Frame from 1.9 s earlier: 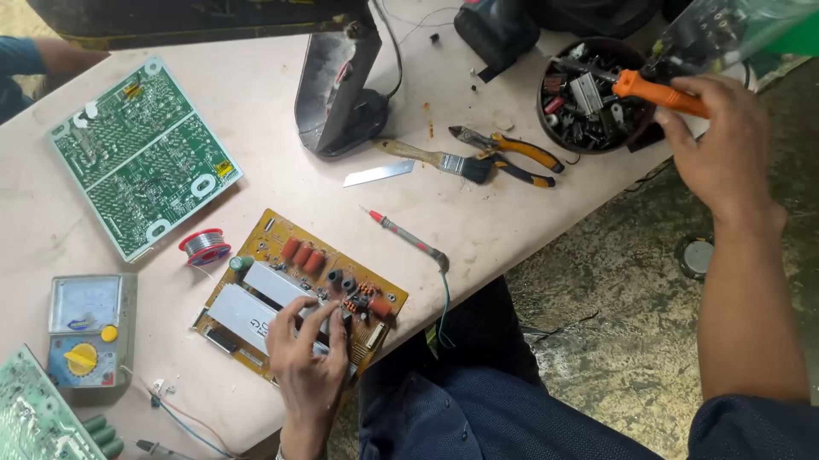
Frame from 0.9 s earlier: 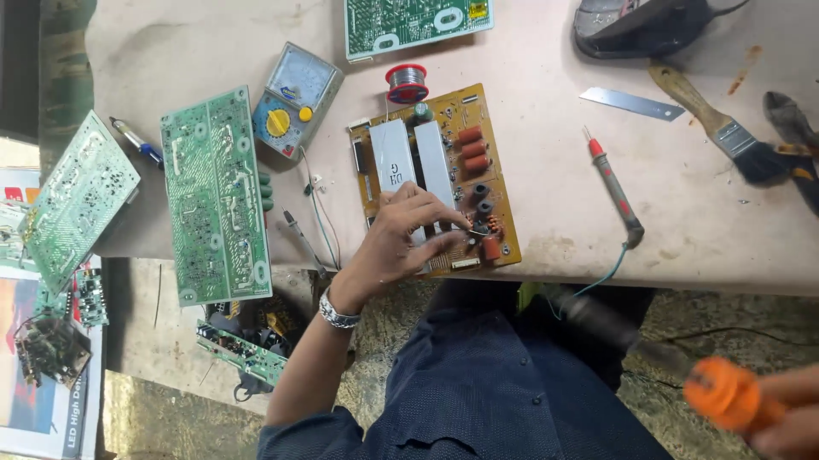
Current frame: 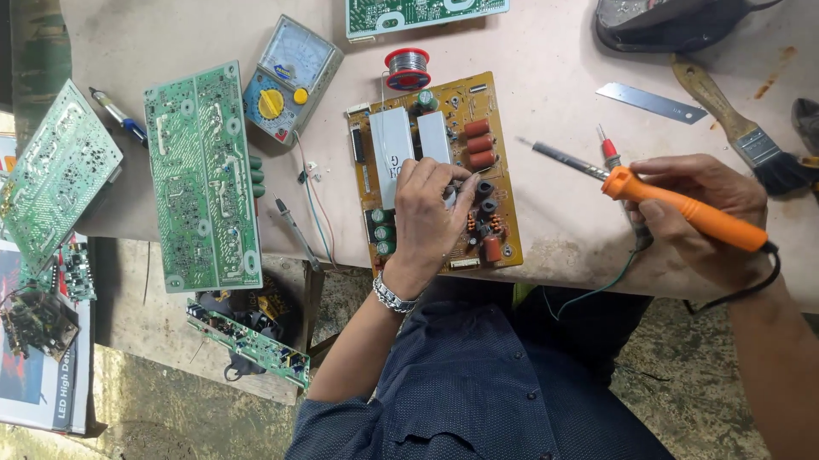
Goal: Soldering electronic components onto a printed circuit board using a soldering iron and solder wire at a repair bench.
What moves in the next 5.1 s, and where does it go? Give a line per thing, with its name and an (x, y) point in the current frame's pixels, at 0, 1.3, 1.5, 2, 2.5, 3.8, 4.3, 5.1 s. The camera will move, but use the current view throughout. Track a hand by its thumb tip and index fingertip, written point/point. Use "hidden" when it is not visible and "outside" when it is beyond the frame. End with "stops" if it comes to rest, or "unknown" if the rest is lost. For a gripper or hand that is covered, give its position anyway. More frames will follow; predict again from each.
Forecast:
orange soldering iron: (627, 187) (602, 175) stops
right hand: (642, 201)/(643, 174) (615, 178)/(602, 164) (619, 177)/(606, 161) stops

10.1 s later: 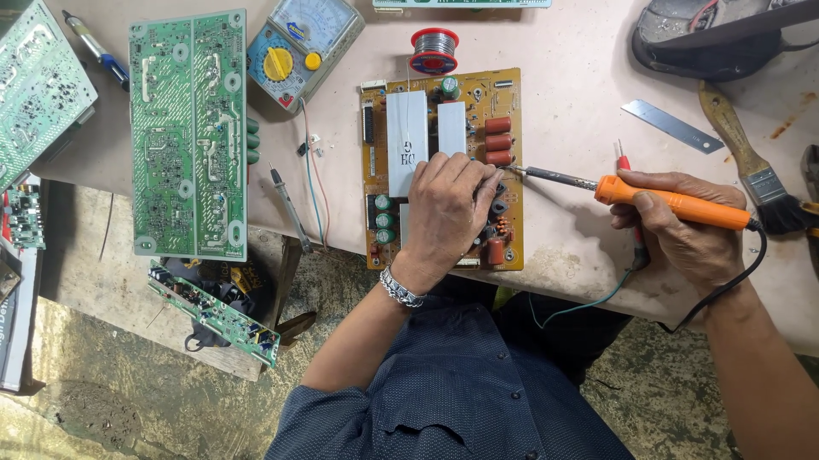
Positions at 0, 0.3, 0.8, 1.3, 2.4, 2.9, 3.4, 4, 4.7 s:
orange soldering iron: (618, 192) (618, 190) (650, 200) (638, 186) (633, 198) (738, 281) (733, 424) (614, 130) (619, 181)
yellow-brown circuit board with heat sinks: (442, 171) (442, 171) (436, 176) (400, 158) (385, 161) (398, 180) (418, 184) (444, 106) (448, 95)
solder wire on red spool: (434, 51) (451, 48) stops
left hand: (497, 177)/(487, 181) (509, 240)/(493, 204) (443, 272)/(453, 247) (373, 215)/(378, 184) (363, 231)/(372, 192) (391, 254)/(395, 219) (391, 245)/(400, 230) (442, 158)/(449, 112) outside
right hand: (638, 195)/(623, 176) (639, 194)/(623, 175) (682, 195)/(656, 186) (667, 188)/(651, 163) (663, 192)/(643, 180) (777, 312)/(751, 280) outside/(658, 424) (555, 224)/(590, 154) (557, 239)/(588, 193)

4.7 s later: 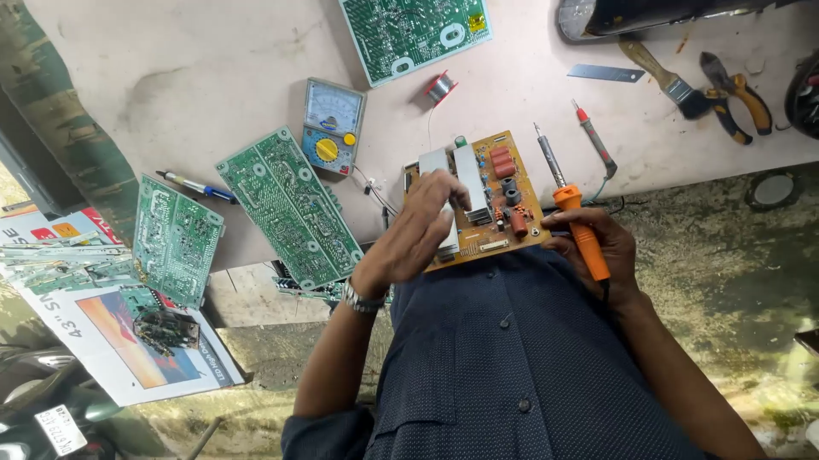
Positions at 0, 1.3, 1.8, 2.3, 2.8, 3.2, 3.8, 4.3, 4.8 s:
orange soldering iron: (569, 202) (622, 130) (621, 167) (604, 169) stops
left hand: (454, 212)/(472, 206) (502, 170)/(497, 171) stops
right hand: (550, 240)/(556, 215) (619, 171)/(623, 129) (640, 152)/(620, 154) (622, 154)/(604, 157) stops

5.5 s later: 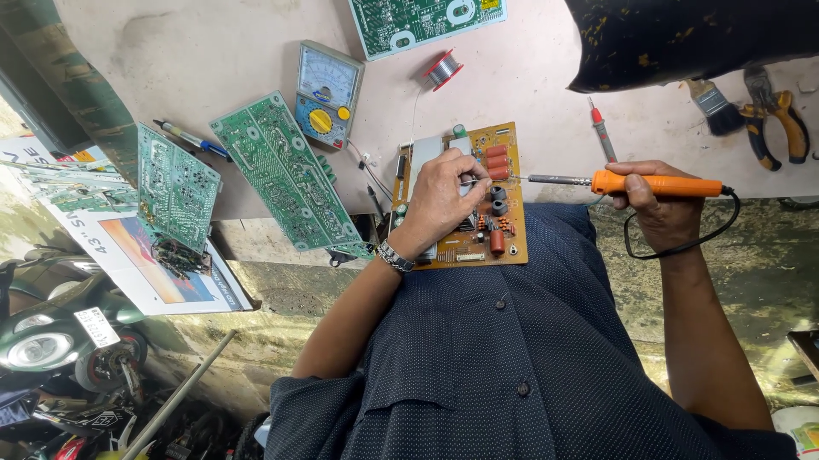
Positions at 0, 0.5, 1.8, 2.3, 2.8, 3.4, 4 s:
orange soldering iron: (612, 183) (605, 185) outside (675, 253) (614, 204) (600, 210) (599, 208)
solder wire on red spool: (443, 70) (446, 70) (466, 65) (458, 69) (450, 68) stops
left hand: (486, 181)/(484, 184) (491, 182)/(489, 181) (500, 177)/(502, 178) (494, 179)/(494, 178) (489, 178)/(487, 180) stops
right hand: (626, 173)/(614, 167) (614, 182)/(607, 170) outside (685, 265)/(693, 252) (632, 207)/(622, 192) (618, 211)/(607, 201) (616, 208)/(604, 195)

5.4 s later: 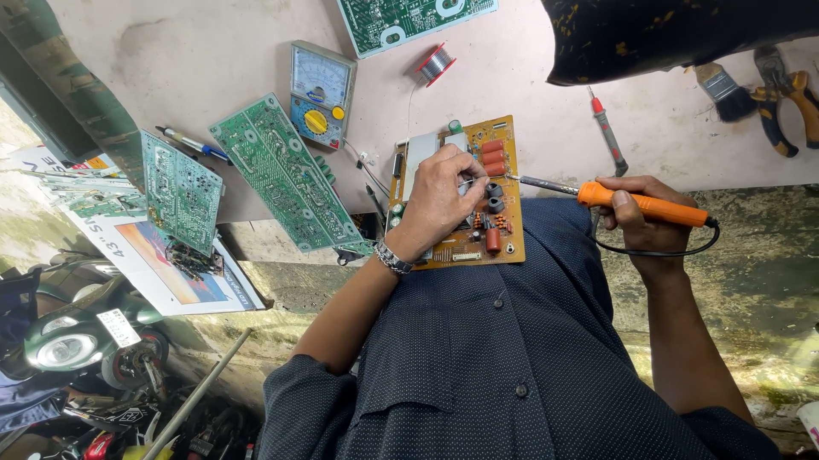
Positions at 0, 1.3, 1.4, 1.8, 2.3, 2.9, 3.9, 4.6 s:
right hand: (615, 192)/(603, 182) (611, 187)/(601, 178) (613, 187)/(603, 178) (613, 188)/(602, 180) (614, 183)/(602, 174) stops

